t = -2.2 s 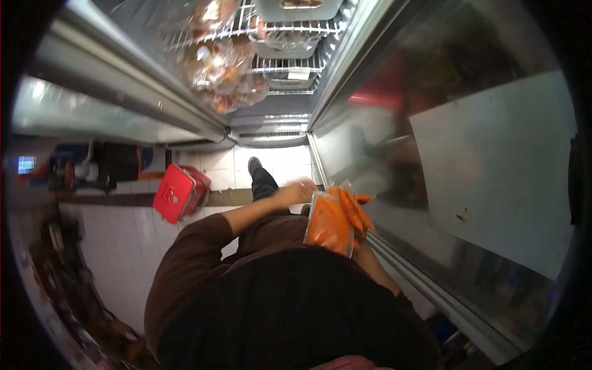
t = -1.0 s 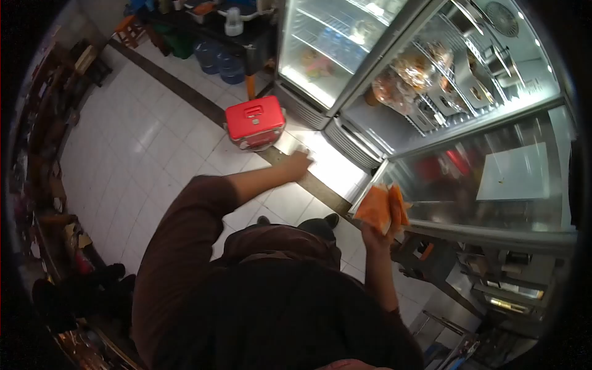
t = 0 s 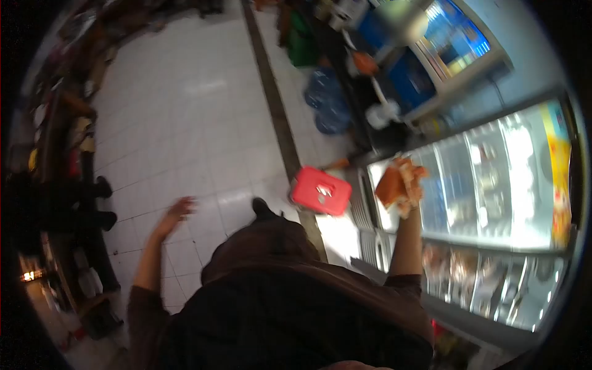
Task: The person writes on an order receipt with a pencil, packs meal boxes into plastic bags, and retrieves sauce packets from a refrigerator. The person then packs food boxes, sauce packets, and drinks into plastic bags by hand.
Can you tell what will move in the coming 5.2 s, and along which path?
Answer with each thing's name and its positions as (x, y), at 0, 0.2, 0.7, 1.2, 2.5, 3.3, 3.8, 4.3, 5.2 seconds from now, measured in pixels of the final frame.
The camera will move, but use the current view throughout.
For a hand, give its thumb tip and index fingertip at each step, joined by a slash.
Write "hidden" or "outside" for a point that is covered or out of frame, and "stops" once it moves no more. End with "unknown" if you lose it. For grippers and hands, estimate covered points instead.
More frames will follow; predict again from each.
bunch of orange sauce packets: (401, 185) (275, 135) (241, 133) (294, 174) (111, 63) (74, 74) (62, 70) (45, 91) (31, 106)
single orange sauce packet: hidden hidden hidden hidden hidden (57, 59) (75, 43) (51, 62) (43, 88)
glass refrigerator door with paper sheet: (453, 314) (453, 314) (453, 314) (486, 286) hidden hidden hidden hidden hidden
left hand: (183, 207)/(188, 201) (215, 156)/(231, 155) (231, 101)/(247, 111) (312, 145)/(322, 164) (93, 48)/(97, 47) (60, 65)/(62, 67) (51, 64)/(53, 66) (37, 82)/(37, 85) (32, 114)/(30, 118)
right hand: (414, 175)/(406, 163) (278, 119)/(271, 113) (243, 104)/(253, 94) (491, 253)/(486, 266) (126, 28)/(128, 28) (58, 57)/(59, 57) (75, 40)/(76, 42) (50, 59)/(51, 61) (42, 87)/(43, 89)

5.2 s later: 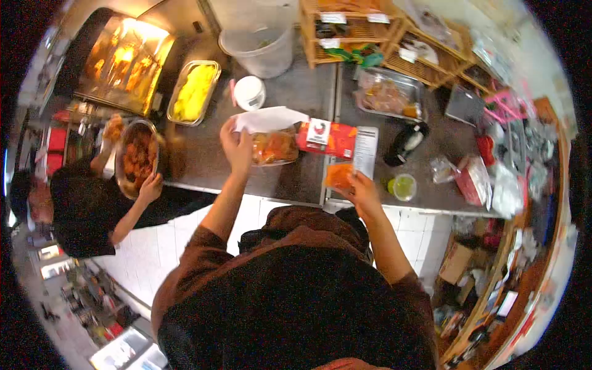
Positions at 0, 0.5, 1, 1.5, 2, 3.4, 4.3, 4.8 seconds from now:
bunch of orange sauce packets: (353, 50) (357, 3) stops
red meal box: (273, 145) (270, 147) (265, 169) (291, 171) (293, 180) (254, 151) (299, 128) (346, 127)
left hand: (250, 126)/(240, 116) (236, 122)/(233, 117) (249, 172)/(238, 158) (268, 161)/(269, 163) (271, 178)/(265, 158) (258, 167)/(253, 137) (305, 148)/(294, 109) (342, 146)/(349, 109)
right hand: (350, 171)/(344, 168) (274, 121)/(281, 120) (270, 176)/(292, 158) (314, 164)/(322, 168) (315, 180)/(322, 169) (408, 146)/(404, 158) (400, 162)/(407, 169) (358, 141)/(359, 147)

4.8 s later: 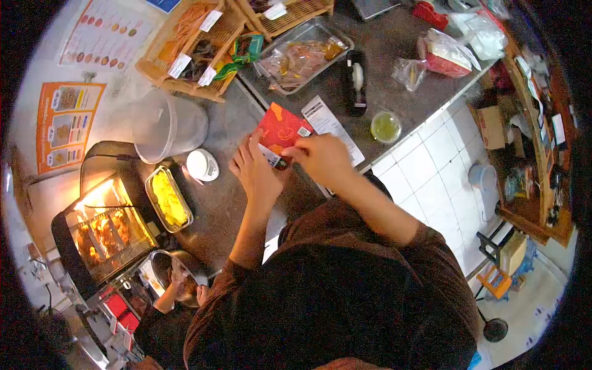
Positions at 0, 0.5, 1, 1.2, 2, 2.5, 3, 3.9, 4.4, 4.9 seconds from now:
cup of green drink: (386, 127) (386, 127) (386, 127) (386, 127) (379, 128) (436, 72) (412, 84) (431, 72) (444, 78) (426, 49)
small clear plastic bag: (408, 73) (408, 73) (408, 73) (408, 73) (408, 73) (406, 71) (400, 98) (438, 69) (449, 68) (449, 41)
left hand: (288, 160)/(259, 131) (296, 163)/(264, 133) (301, 155)/(268, 130) (310, 158)/(272, 133) (306, 167)/(288, 120) (405, 83)/(394, 79) (395, 95)/(394, 96) (427, 66)/(428, 73) (434, 62)/(439, 62) (435, 45)/(436, 41)
right hand: (291, 151)/(300, 151) (315, 146)/(323, 153) (302, 148)/(323, 148) (306, 147)/(324, 153) (382, 142)/(385, 113) (443, 80)/(446, 57) (423, 87)/(416, 63) (451, 63)/(450, 60) (459, 68)/(458, 58) (472, 45)/(470, 40)

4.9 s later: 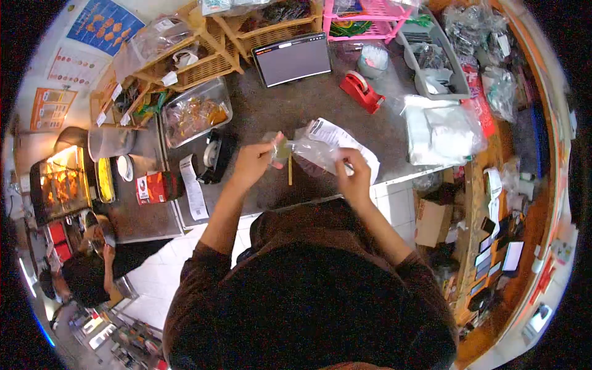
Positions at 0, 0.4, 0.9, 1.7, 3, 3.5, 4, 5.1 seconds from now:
cup of green drink: (278, 149) (287, 146) (293, 155) hidden (296, 169) hidden hidden hidden
small clear plastic bag: (301, 150) (313, 153) (321, 154) (317, 147) (306, 166) hidden hidden hidden
bagged red meal box with receipt: (333, 151) (333, 151) (333, 151) (337, 154) (343, 157) (336, 158) (462, 134) hidden
small bag of yellowish food with receipt: hidden hidden hidden hidden hidden hidden (570, 146) (515, 156)
left hand: (271, 152)/(282, 146) (297, 154)/(295, 144) (320, 150)/(321, 143) (314, 151)/(310, 140) (308, 132)/(305, 136) (331, 156)/(314, 148) (483, 63)/(444, 40) unknown
right hand: (337, 161)/(339, 154) (340, 166)/(339, 160) (333, 145)/(326, 137) (324, 139)/(329, 135) (324, 157)/(322, 149) (485, 112)/(487, 104) (568, 154)/(569, 153) unknown

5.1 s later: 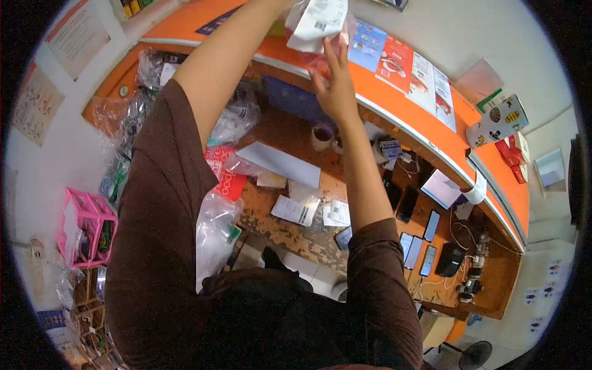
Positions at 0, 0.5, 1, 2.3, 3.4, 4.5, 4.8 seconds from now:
red meal box: outside outside outside outside outside (161, 317) (161, 317)
red meal box: hidden hidden hidden outside outside (158, 308) (158, 308)
long white order receipt: (148, 369) (148, 369) (148, 369) (148, 369) (163, 351) (128, 293) (128, 293)
laminated menu card: (279, 164) (271, 166) (437, 73) hidden hidden hidden hidden
small bag of yellowish food with receipt: (264, 176) (241, 172) (267, 169) (256, 176) stops

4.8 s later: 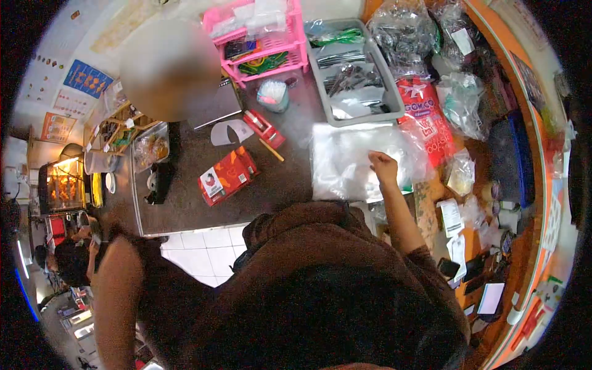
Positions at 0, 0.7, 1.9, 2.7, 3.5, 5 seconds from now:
large clear plastic bag: (361, 159) (336, 146) (145, 223) (175, 201) (182, 203) (178, 225)
left hand: (235, 363)/(278, 328) (287, 137)/(300, 117) (106, 223)/(100, 207) (170, 212)/(167, 202) (180, 209)/(183, 206) (171, 228)/(169, 219)
right hand: (371, 155)/(371, 155) (368, 162)/(373, 150) (178, 216)/(182, 217) (190, 209)/(194, 207) (187, 207)/(192, 207) (201, 146)/(206, 134)

